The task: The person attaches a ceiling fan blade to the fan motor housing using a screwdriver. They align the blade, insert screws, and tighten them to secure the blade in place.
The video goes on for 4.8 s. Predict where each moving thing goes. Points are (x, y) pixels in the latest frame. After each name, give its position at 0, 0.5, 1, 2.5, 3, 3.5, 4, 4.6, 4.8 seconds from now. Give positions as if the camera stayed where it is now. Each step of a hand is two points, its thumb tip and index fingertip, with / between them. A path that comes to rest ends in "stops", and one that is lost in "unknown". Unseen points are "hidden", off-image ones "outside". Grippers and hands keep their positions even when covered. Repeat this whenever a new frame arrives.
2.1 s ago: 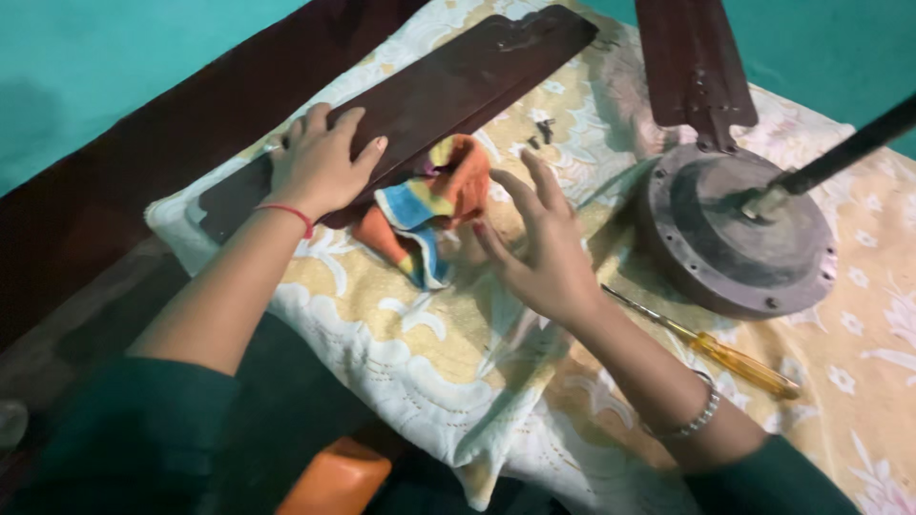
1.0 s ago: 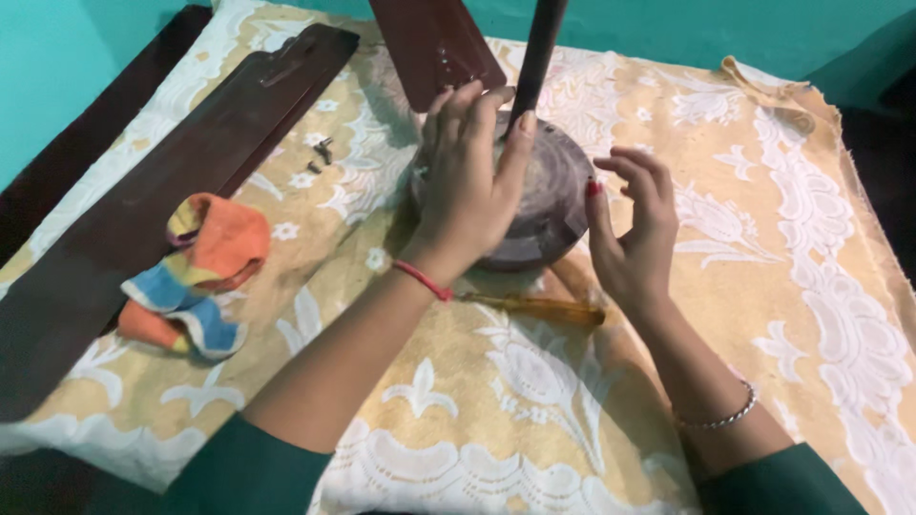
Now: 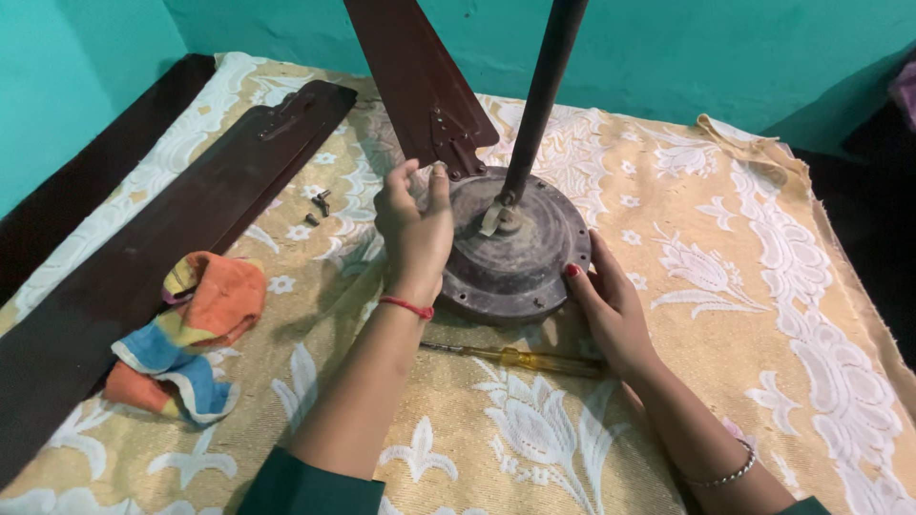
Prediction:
ceiling fan motor with downrod and blade: (505, 240) (504, 240) (500, 246) (481, 252) (481, 253) (477, 253) (466, 245) (468, 255) (470, 254)
left hand: (440, 170)/(416, 163) (436, 173)/(406, 171) (435, 173)/(408, 170) (457, 179)/(426, 163) (506, 225)/(486, 200) (504, 221)/(498, 202) (482, 180)/(477, 170) (494, 208)/(487, 194) (488, 198)/(481, 184)
right hand: (573, 269)/(584, 227) (578, 274)/(592, 223) (585, 268)/(563, 263) (637, 234)/(607, 232) (674, 225)/(645, 207) (668, 225)/(644, 234) (682, 236)/(676, 242) (646, 258)/(638, 257) (653, 259)/(645, 257)

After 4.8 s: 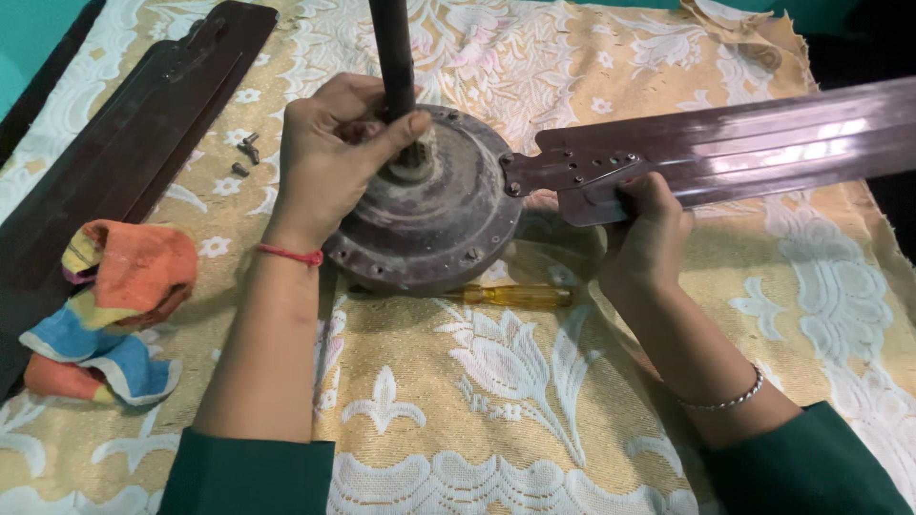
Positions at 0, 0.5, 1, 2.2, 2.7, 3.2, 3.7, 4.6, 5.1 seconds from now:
ceiling fan motor with downrod and blade: (421, 197) (419, 205) (417, 197) (415, 180) (403, 178) stops
multicoloured striped cloth: (112, 309) (112, 309) (112, 309) (112, 309) (112, 309) (112, 309) (112, 309) (112, 309) (107, 376)
left hand: (422, 126)/(414, 110) (432, 122)/(429, 114) (427, 103)/(405, 114) (394, 98)/(345, 46) (442, 119)/(426, 58) (577, 208)/(542, 223) (565, 318)/(565, 291) (416, 278)/(418, 258) (148, 312)/(144, 319)
right hand: (634, 179)/(626, 177) (605, 179)/(563, 175) (589, 173)/(569, 173) (555, 189)/(549, 281) (545, 207)/(536, 190) (596, 171)/(572, 158) (570, 192)/(565, 147) (505, 299)/(490, 262) (277, 343)/(241, 303)

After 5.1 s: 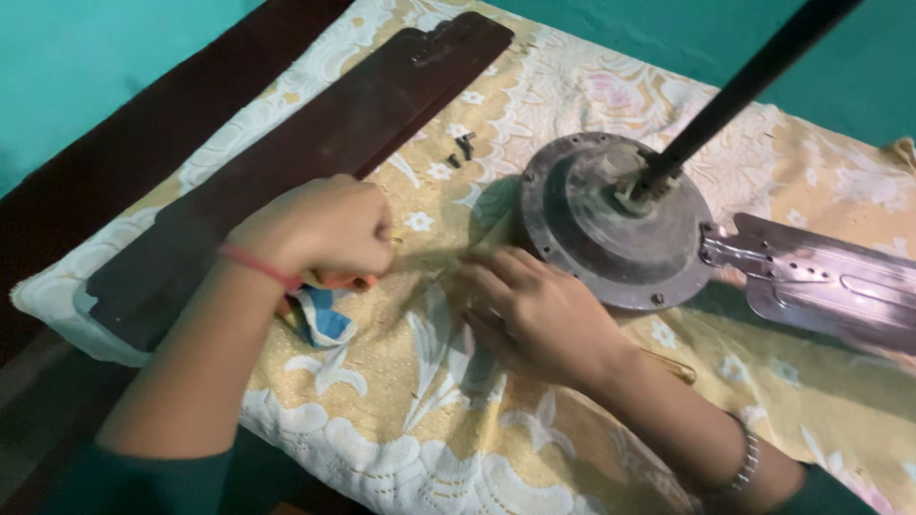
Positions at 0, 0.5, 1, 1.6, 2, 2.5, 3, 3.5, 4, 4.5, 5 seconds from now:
yellow-handled screwdriver: (667, 366) (667, 366) (667, 366) (667, 366) (667, 366) (667, 366) (667, 366) (667, 366) (667, 366) (626, 339) (692, 381)
multicoloured striped cloth: (323, 295) (311, 256) stops
left hand: (376, 254)/(368, 259) (478, 162)/(488, 141) (451, 158)/(458, 158) (456, 159)/(462, 154) (449, 155)/(459, 151) (436, 153)/(453, 134) (433, 151)/(459, 140) (507, 126)/(533, 104) (649, 297)/(673, 288) (645, 351)/(649, 340) (666, 375)/(708, 361)
right hand: (476, 321)/(460, 275) (443, 270)/(459, 216) (441, 261)/(455, 212) (446, 260)/(458, 211) (446, 259)/(456, 210) (440, 257)/(451, 211) (438, 261)/(444, 215) (530, 267)/(527, 224) (737, 316)/(807, 243) (736, 301)/(791, 242) (728, 310)/(789, 239)

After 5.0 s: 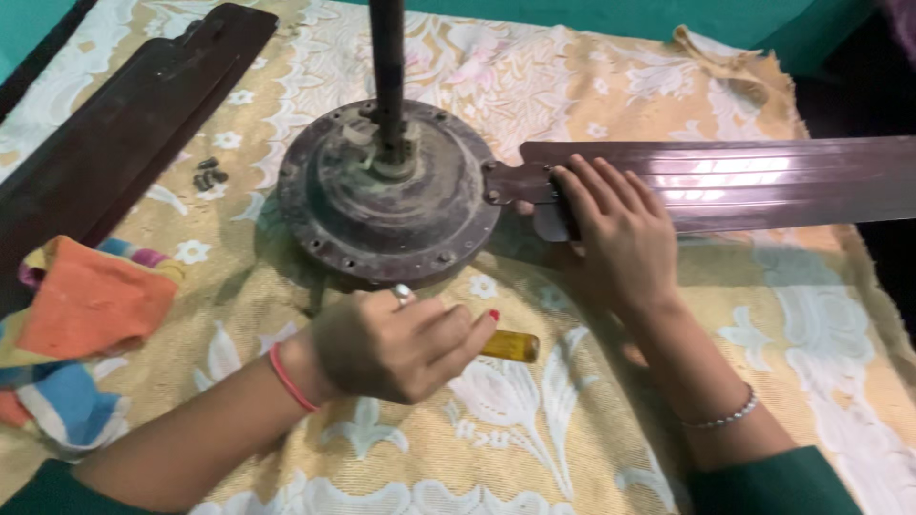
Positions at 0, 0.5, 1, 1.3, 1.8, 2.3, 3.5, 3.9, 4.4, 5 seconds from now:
yellow-handled screwdriver: (465, 340) (564, 210) (542, 87) outside (543, 59) (525, 44) (541, 81) (524, 104) (461, 108) (475, 106)
left hand: (456, 340)/(487, 314) (570, 241)/(593, 144) (583, 54)/outside (599, 17)/outside (555, 67)/outside (535, 53)/outside (582, 81)/outside (547, 126)/outside (500, 99)/(454, 18) (493, 102)/(462, 9)
right hand: (538, 249)/(561, 166) (539, 243)/(561, 171) (538, 249)/(556, 170) (536, 249)/(560, 172) (533, 255)/(566, 183) (536, 215)/(537, 175) (602, 214)/(588, 189) (593, 212)/(577, 175) (563, 223)/(552, 178) (497, 253)/(514, 175)

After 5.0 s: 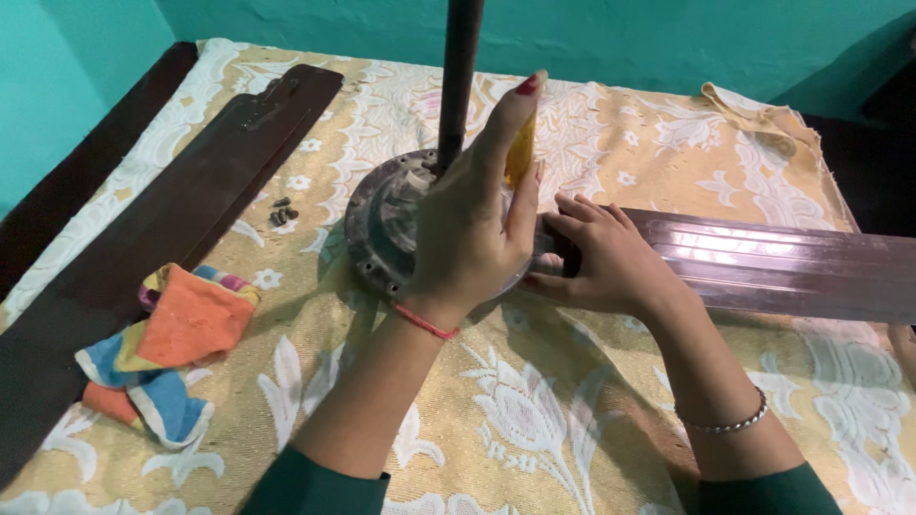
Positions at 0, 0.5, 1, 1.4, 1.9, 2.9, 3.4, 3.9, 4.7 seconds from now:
yellow-handled screwdriver: (518, 164) (559, 172) (501, 156) (518, 166) (512, 158) (539, 180) (490, 163) (472, 164) (461, 165)
left hand: (535, 163)/(515, 97) (563, 178)/(568, 122) (526, 166)/(485, 103) (532, 181)/(515, 111) (532, 176)/(508, 106) (548, 189)/(553, 133) (527, 174)/(456, 100) (497, 170)/(417, 109) (487, 169)/(402, 132)
right hand: (530, 290)/(548, 217) (537, 285)/(544, 217) (539, 281)/(549, 216) (539, 281)/(546, 213) (541, 278)/(548, 214) (546, 275)/(543, 211) (534, 275)/(552, 204) (549, 260)/(547, 254) (651, 283)/(610, 302)

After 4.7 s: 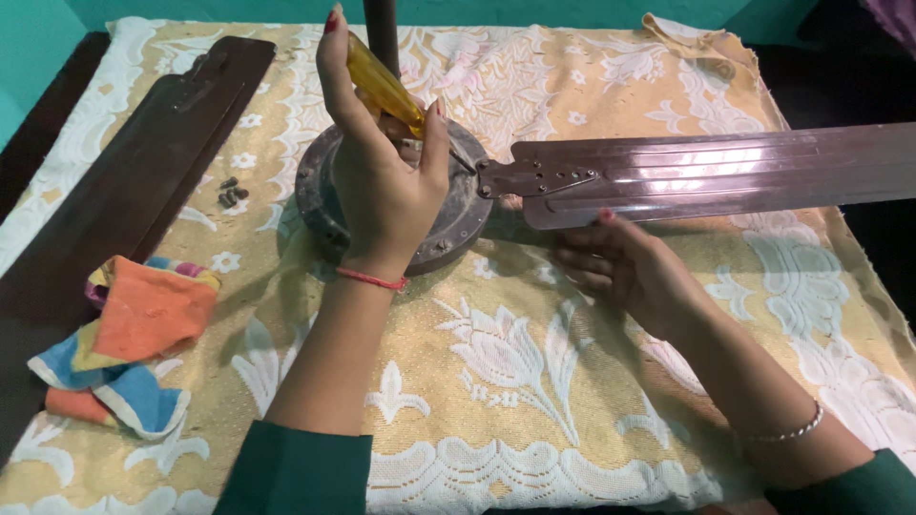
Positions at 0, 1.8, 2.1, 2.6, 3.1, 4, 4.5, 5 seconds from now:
yellow-handled screwdriver: (405, 106) (516, 65) (499, 7) (498, 18) (500, 26) (496, 24) (505, 20) (511, 23)
left hand: (434, 110)/(335, 71) outside (521, 4)/outside (512, 30)/outside (519, 28)/outside (515, 20)/outside (522, 27)/outside outside
right hand: (613, 215)/(576, 240) (562, 190)/(541, 191) (562, 192)/(531, 195) (562, 196)/(540, 199) (563, 197)/(541, 195) (564, 197)/(543, 202) (557, 200)/(538, 241) (546, 221)/(534, 230)

